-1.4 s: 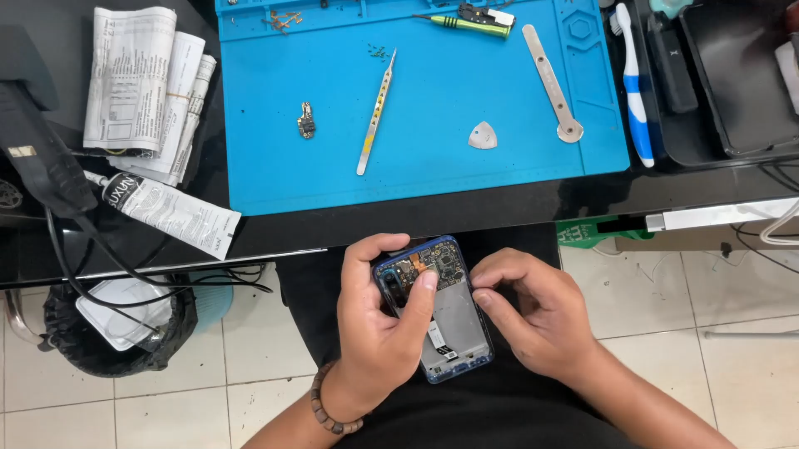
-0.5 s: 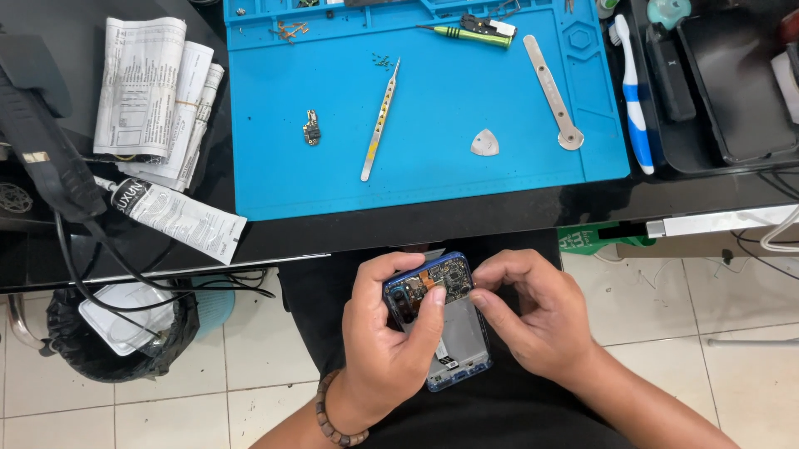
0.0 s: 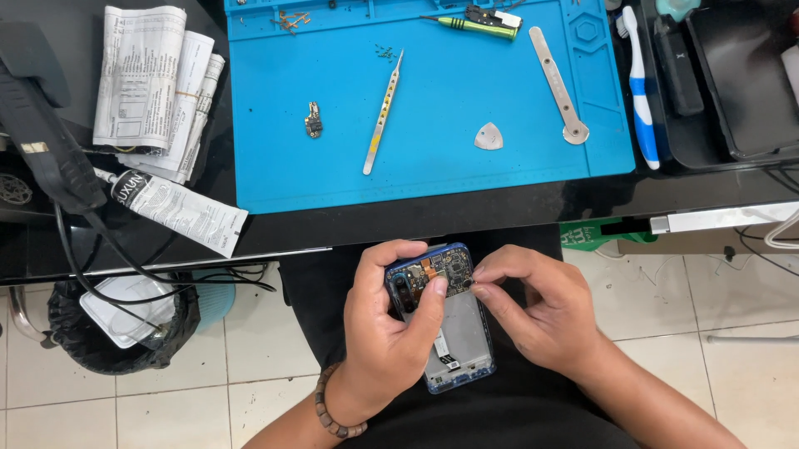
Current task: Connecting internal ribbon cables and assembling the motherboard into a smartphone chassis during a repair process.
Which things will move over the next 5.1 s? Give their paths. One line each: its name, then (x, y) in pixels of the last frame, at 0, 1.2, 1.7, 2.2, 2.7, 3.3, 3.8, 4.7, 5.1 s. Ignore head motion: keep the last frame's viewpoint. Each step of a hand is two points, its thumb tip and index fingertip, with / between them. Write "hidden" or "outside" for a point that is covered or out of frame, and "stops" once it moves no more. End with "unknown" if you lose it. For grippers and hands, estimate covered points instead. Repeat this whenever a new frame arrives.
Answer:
opened blue smartphone chassis: (443, 318) (446, 319) (451, 314) (456, 321) (463, 329) (466, 332) (465, 338) (457, 342) (456, 337)
left hand: (438, 282)/(422, 250) (442, 290)/(425, 255) (460, 289)/(430, 257) (469, 296)/(437, 268) (487, 314)/(460, 290) (492, 316)/(467, 291) (484, 316)/(474, 293) (477, 321)/(478, 306) (478, 317)/(473, 303)
right hand: (479, 285)/(481, 279) (478, 283)/(479, 280) (479, 286)/(480, 278) (484, 306)/(488, 299) (504, 317)/(513, 307) (510, 330)/(510, 309) (516, 343)/(503, 319) (510, 354)/(493, 335) (511, 357)/(489, 327)

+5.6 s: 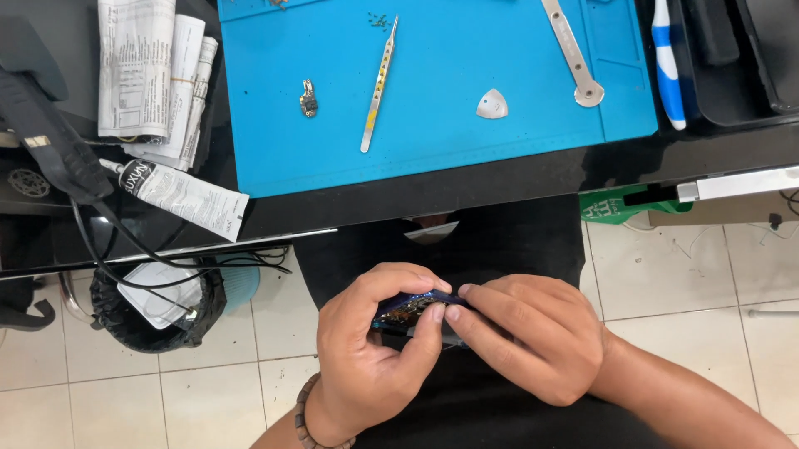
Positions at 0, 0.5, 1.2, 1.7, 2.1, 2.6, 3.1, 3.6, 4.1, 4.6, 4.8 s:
opened blue smartphone chassis: (422, 319) (417, 318) (423, 322) (424, 324) (425, 322) (426, 320) (428, 317) (432, 317) (438, 312) (439, 304) (449, 305)
left hand: (438, 302)/(432, 285) (431, 301)/(432, 284) (437, 305)/(432, 290) (439, 309)/(435, 287) (439, 305)/(433, 287) (439, 304)/(433, 286) (444, 301)/(437, 281) (445, 302)/(439, 281) (445, 294)/(447, 270) (432, 273)/(435, 253) (446, 273)/(451, 249)
right hand: (471, 328)/(458, 309) (467, 326)/(450, 306) (472, 333)/(454, 309) (474, 338)/(455, 310) (473, 335)/(454, 307) (476, 329)/(456, 307) (473, 321)/(457, 301) (473, 323)/(461, 303) (461, 306)/(474, 295) (477, 295)/(469, 283) (478, 287)/(480, 289)

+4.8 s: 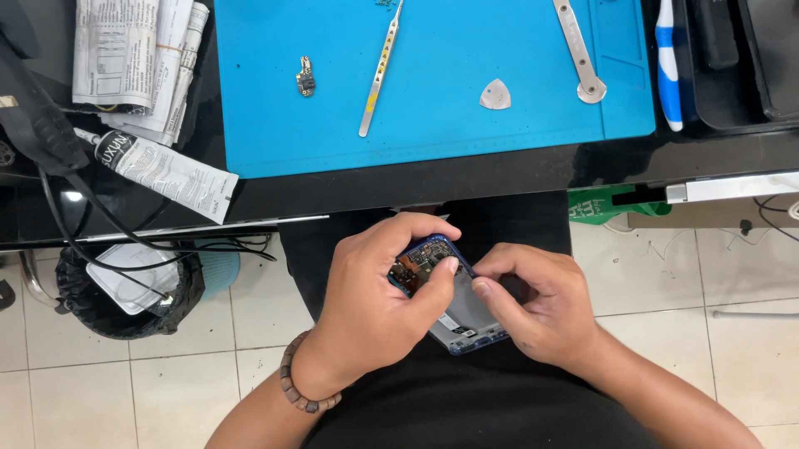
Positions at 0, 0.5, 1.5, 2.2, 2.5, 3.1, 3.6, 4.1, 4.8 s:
opened blue smartphone chassis: (449, 296) (451, 297) (457, 243) (457, 240) (457, 242) (466, 235) (459, 247) (447, 273) (446, 279)
left hand: (450, 262)/(456, 238) (458, 266)/(463, 239) (415, 253)/(399, 244) (422, 256)/(402, 247) (423, 251)/(403, 243) (427, 254)/(407, 246) (415, 255)/(395, 247) (429, 261)/(412, 246) (437, 256)/(425, 246)
right hand: (478, 278)/(479, 281) (475, 274)/(480, 272) (587, 244)/(543, 276) (573, 221)/(540, 248) (585, 232)/(546, 262) (574, 226)/(534, 260) (558, 271)/(531, 288) (450, 254)/(454, 238) (452, 251)/(458, 263)

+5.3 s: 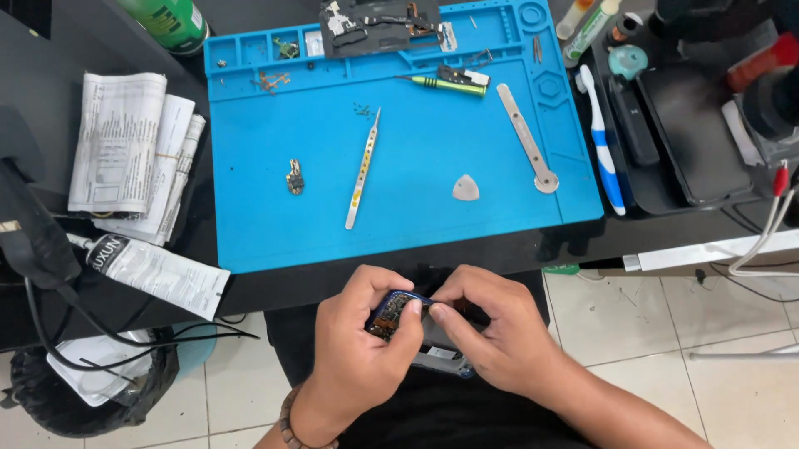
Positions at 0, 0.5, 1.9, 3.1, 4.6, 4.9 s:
opened blue smartphone chassis: (428, 334) (388, 239) (410, 213) (424, 212) (396, 250) (382, 241)
metal tweezers with yellow markings: (363, 168) (363, 168) (368, 152) (368, 159) (239, 166) (239, 166)
left hand: (417, 303)/(409, 295) (355, 199)/(346, 186) (354, 220)/(342, 211) (352, 201)/(342, 160) (318, 244)/(302, 185) (330, 222)/(330, 196)
right hand: (435, 304)/(435, 314) (399, 288)/(423, 196) (409, 262)/(441, 177) (419, 261)/(455, 174) (405, 290)/(441, 191) (408, 287)/(435, 188)

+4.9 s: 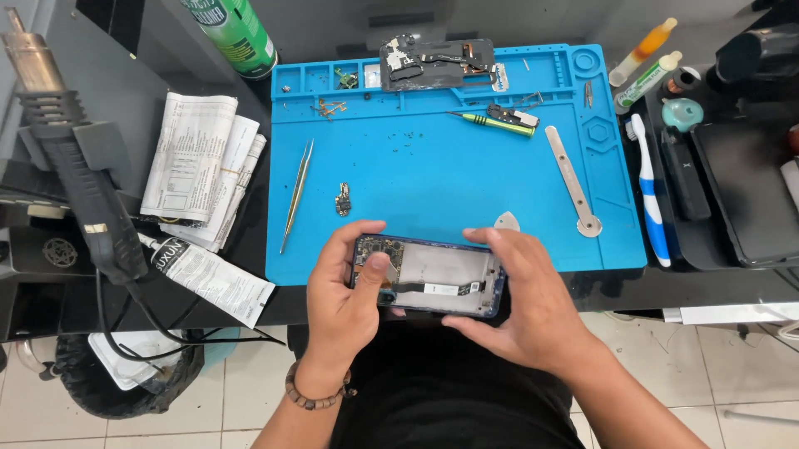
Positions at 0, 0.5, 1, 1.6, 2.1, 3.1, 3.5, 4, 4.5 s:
opened blue smartphone chassis: (427, 277) (418, 249) (418, 239) (400, 247) (395, 248) (438, 241) (447, 232) (375, 218) (374, 231)
small charging-port circuit board: (342, 200) (342, 200) (342, 200) (342, 200) (342, 200) (342, 200) (342, 203) (366, 254) (362, 245)
left hand: (381, 256)/(380, 228) (372, 243)/(363, 219) (402, 254)/(364, 195) (383, 252)/(356, 198) (379, 253)/(355, 197) (348, 204)/(318, 177) (340, 210)/(340, 215) (370, 261)/(362, 254) (357, 255)/(355, 254)
right hand: (446, 321)/(484, 233) (456, 292)/(491, 208) (456, 274)/(480, 202) (449, 277)/(465, 209) (448, 279)/(463, 210) (456, 286)/(495, 220) (458, 277)/(493, 213) (387, 261)/(404, 203) (393, 282)/(405, 224)

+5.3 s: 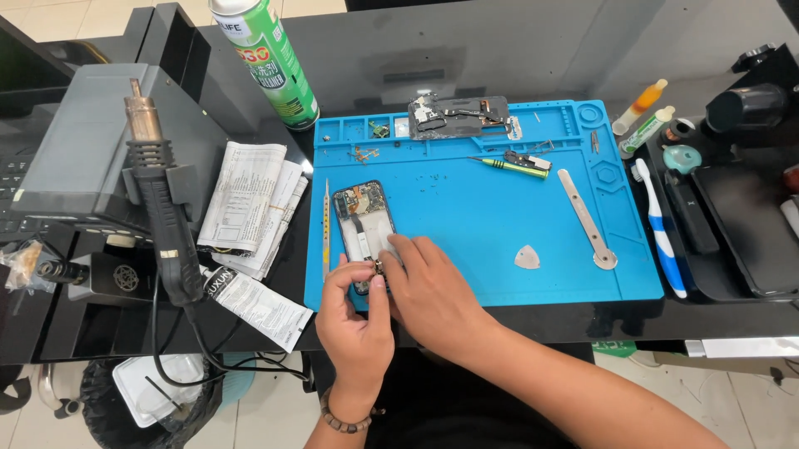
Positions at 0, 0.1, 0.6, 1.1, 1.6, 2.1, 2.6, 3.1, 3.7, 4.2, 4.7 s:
opened blue smartphone chassis: (366, 234) (364, 234) (363, 234) (363, 234) (355, 226) (350, 217) (347, 224) (363, 228) (345, 233) (360, 234) (360, 234)
small charging-port circuit board: (378, 267) (376, 266) (393, 274) (360, 277) (356, 267) (333, 268) (336, 269) (363, 265) (344, 276) (486, 355) (550, 424)
left hand: (374, 277)/(374, 276) (371, 276)/(372, 275) (390, 287)/(389, 281) (355, 283)/(355, 283) (357, 280)/(355, 279) (337, 277)/(330, 275) (337, 278)/(331, 277) (361, 275)/(360, 273) (343, 287)/(334, 284) (473, 361)/(473, 358) (529, 434)/(531, 413)
right hand: (378, 280)/(383, 253) (382, 285)/(383, 262) (401, 201)/(401, 198) (389, 218)/(398, 207) (380, 237)/(377, 208) (363, 297)/(352, 232) (364, 300)/(349, 246) (381, 290)/(377, 252) (369, 284)/(362, 248) (490, 359)/(487, 362) (560, 424)/(550, 412)

